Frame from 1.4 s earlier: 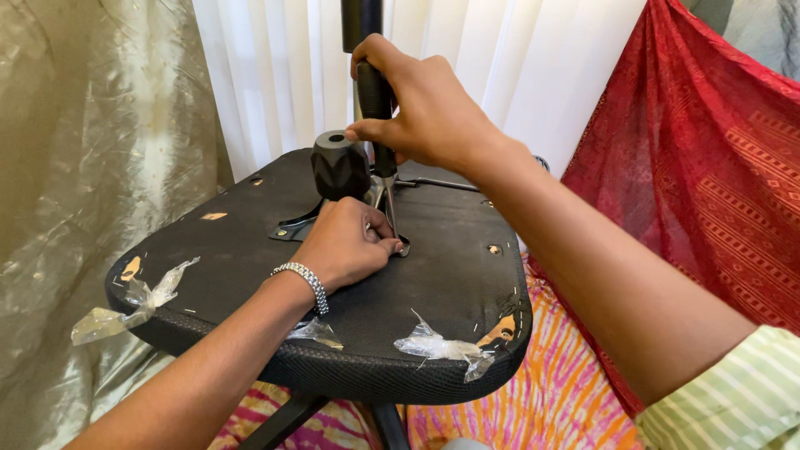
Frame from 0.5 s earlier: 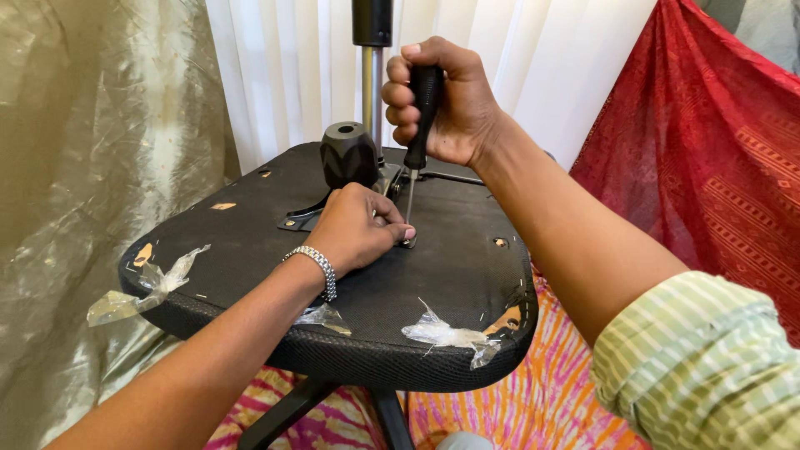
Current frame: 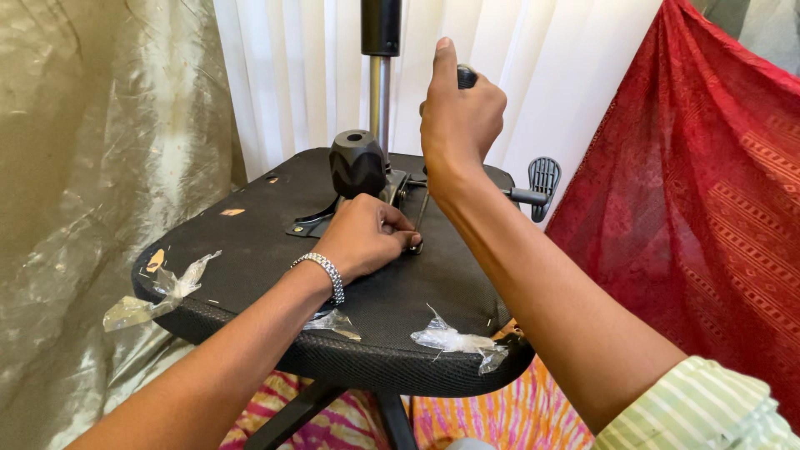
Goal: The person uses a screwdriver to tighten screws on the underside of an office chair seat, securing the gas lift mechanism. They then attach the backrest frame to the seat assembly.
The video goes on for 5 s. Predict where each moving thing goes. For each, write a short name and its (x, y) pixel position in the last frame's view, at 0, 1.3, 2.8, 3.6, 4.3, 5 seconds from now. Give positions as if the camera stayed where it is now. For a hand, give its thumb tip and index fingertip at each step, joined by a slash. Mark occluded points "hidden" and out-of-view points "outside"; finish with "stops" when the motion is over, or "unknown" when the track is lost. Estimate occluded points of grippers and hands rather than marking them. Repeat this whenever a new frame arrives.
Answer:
black-handled screwdriver: (436, 160) (437, 156) (429, 170) (416, 156) (408, 153) (424, 151)
right hand: (444, 39)/(436, 102) (449, 43)/(412, 50) (435, 20)/(439, 94) (377, 130)/(406, 60) (407, 143)/(389, 61) (422, 126)/(416, 64)

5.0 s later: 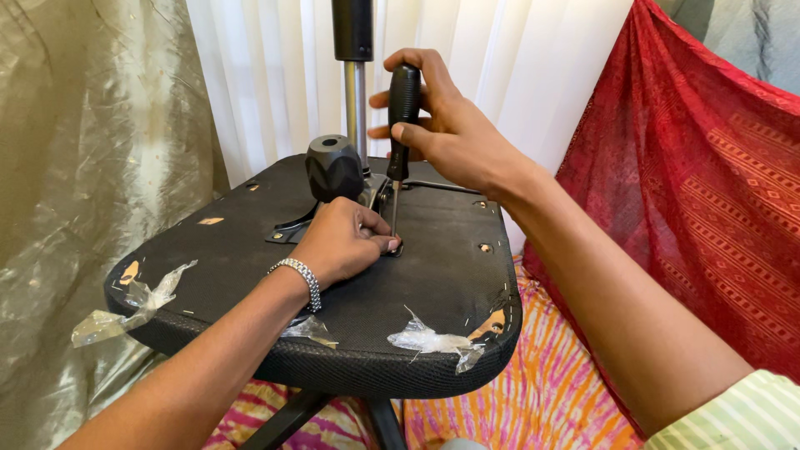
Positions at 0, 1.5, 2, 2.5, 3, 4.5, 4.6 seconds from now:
black-handled screwdriver: (400, 154) (400, 205) (408, 205) (410, 203) (424, 203) stops
black office chair seat with gas lift: (331, 256) (340, 254) (355, 249) (358, 248) (377, 251) (373, 253) (367, 254)
left hand: (394, 243)/(390, 239) (295, 228)/(283, 217) (312, 230)/(295, 221) (318, 223)/(308, 223) (337, 237)/(332, 238) (323, 228)/(301, 238) (322, 216)/(302, 229)
right hand: (397, 129)/(388, 68) (401, 231)/(416, 224) (399, 223)/(431, 223) (400, 220)/(429, 217) (418, 216)/(441, 207) (431, 215)/(442, 223) (429, 219)/(444, 221)

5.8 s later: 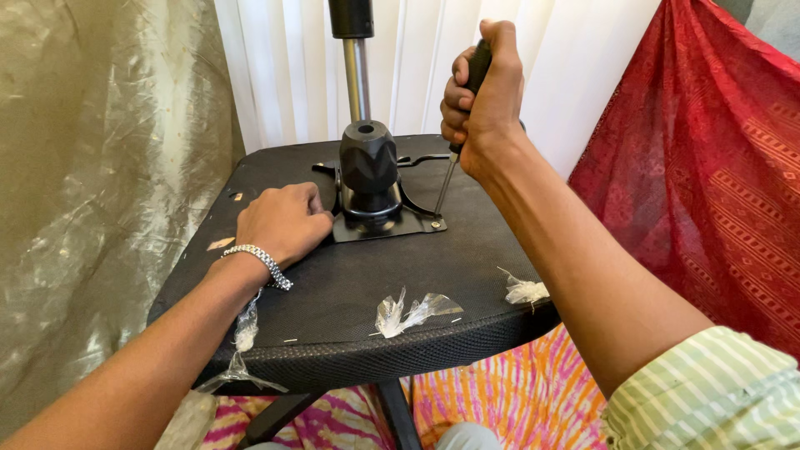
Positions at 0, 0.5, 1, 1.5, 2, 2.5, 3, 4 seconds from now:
black-handled screwdriver: (460, 135) (455, 139) (445, 130) (439, 138) (457, 130) (414, 132) (388, 173) (393, 172)
black office chair seat with gas lift: (366, 235) (366, 235) (366, 235) (366, 235) (366, 235) (385, 247) (388, 249) (383, 242)
left hand: (321, 218)/(315, 219) (322, 219)/(312, 220) (321, 217)/(310, 219) (319, 221)/(308, 223) (327, 223)/(324, 215) (338, 225)/(339, 226) (365, 246)/(358, 243) (382, 251)/(364, 248)
right hand: (487, 23)/(471, 77) (478, 28)/(465, 82) (442, 37)/(408, 26) (436, 33)/(449, 69) (458, 26)/(440, 69) outside/(434, 37) (378, 30)/(392, 93) (373, 40)/(387, 100)

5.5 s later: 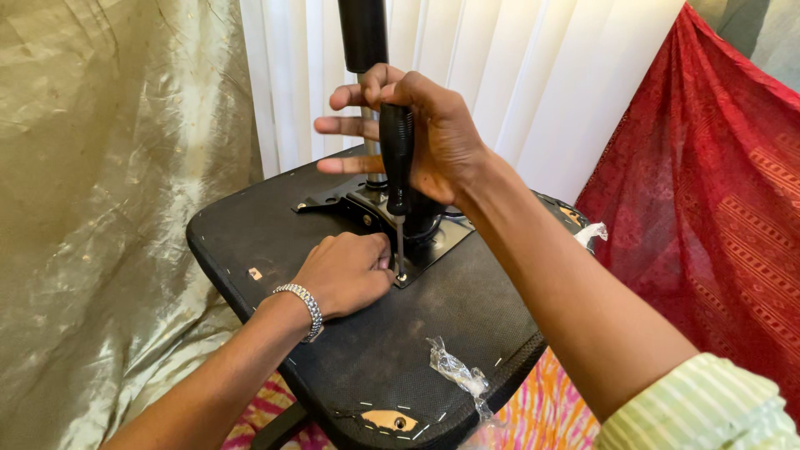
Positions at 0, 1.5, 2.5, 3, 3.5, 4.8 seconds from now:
black-handled screwdriver: (399, 191) (460, 251) (504, 251) (528, 240) (489, 198) (449, 222)
left hand: (386, 274)/(377, 271) (325, 216)/(314, 209) (320, 252)/(317, 244) (376, 276)/(364, 270) (407, 291)/(406, 273) (412, 299)/(414, 289)
right hand: (381, 75)/(363, 107) (358, 238)/(386, 218) (428, 251)/(432, 234) (461, 227)/(459, 217) (475, 205)/(465, 200) (460, 134)/(442, 168)

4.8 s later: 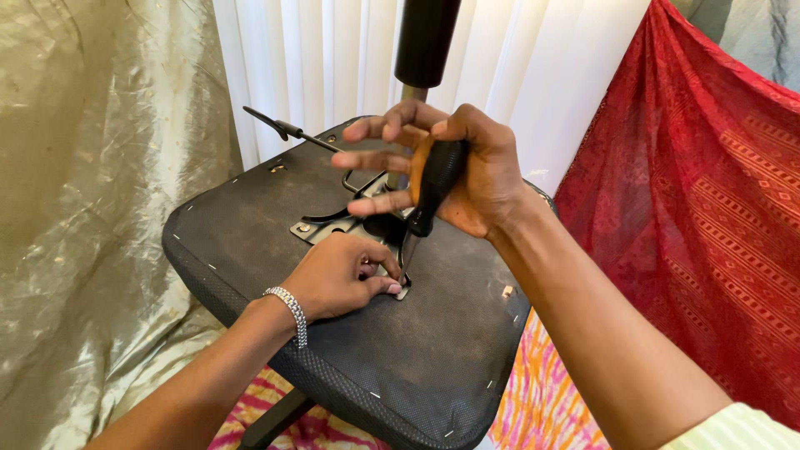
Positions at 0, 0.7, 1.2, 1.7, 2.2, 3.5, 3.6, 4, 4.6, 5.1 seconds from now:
black-handled screwdriver: (426, 210) (424, 208) (432, 207) (418, 214) (421, 220) (416, 211) (406, 212) (407, 211) (403, 231) (392, 227)
left hand: (393, 289)/(395, 279) (385, 288)/(391, 281) (389, 290)/(395, 283) (390, 287)/(396, 284) (388, 287)/(394, 282) (386, 293)/(387, 286) (395, 286)/(398, 284) (389, 285)/(396, 283) (322, 210)/(305, 198) (294, 219)/(296, 214)
right hand: (436, 118)/(417, 154) (427, 149)/(428, 102) (416, 203)/(441, 138) (416, 195)/(392, 119) (385, 180)/(435, 153) (382, 168)/(437, 146) (371, 170)/(413, 134) (379, 191)/(392, 131) (384, 243)/(406, 220) (390, 243)/(402, 212)

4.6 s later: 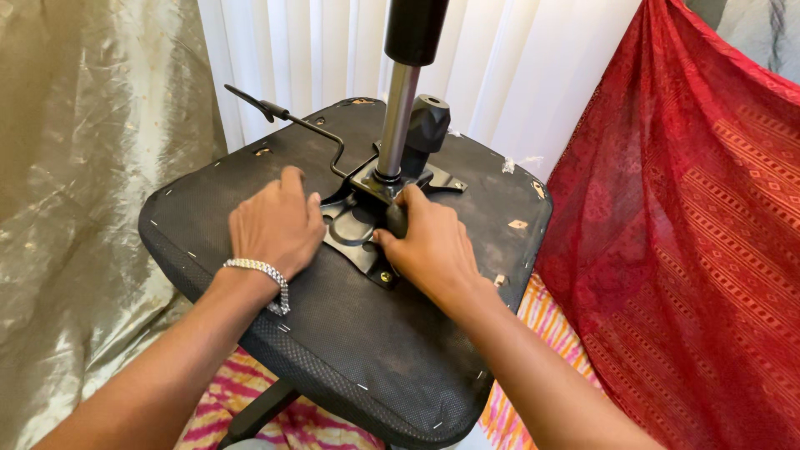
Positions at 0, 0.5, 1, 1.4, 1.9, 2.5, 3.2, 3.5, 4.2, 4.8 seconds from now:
black-handled screwdriver: (398, 219) (386, 215) (406, 203) (426, 194) (488, 217) (386, 186) (387, 168) (383, 166) (384, 165) (378, 168)
black office chair seat with gas lift: (359, 241) (359, 243) (363, 239) (370, 235) (382, 236) stops
left hand: (314, 198)/(296, 185) (285, 207)/(287, 201) (317, 222)/(303, 216) (345, 231)/(324, 227) (358, 244)/(344, 236) (362, 248)/(359, 239) (365, 253)/(361, 242) (364, 252)/(355, 241) (357, 252)/(356, 244) (353, 253)/(354, 248)
right hand: (378, 231)/(400, 208) (385, 232)/(396, 199) (412, 221)/(408, 185) (426, 212)/(429, 176) (421, 192)/(435, 177) (387, 74)/(398, 142) (390, 98)/(384, 53) (372, 133)/(371, 71) (371, 137)/(386, 75) (375, 152)/(359, 88)

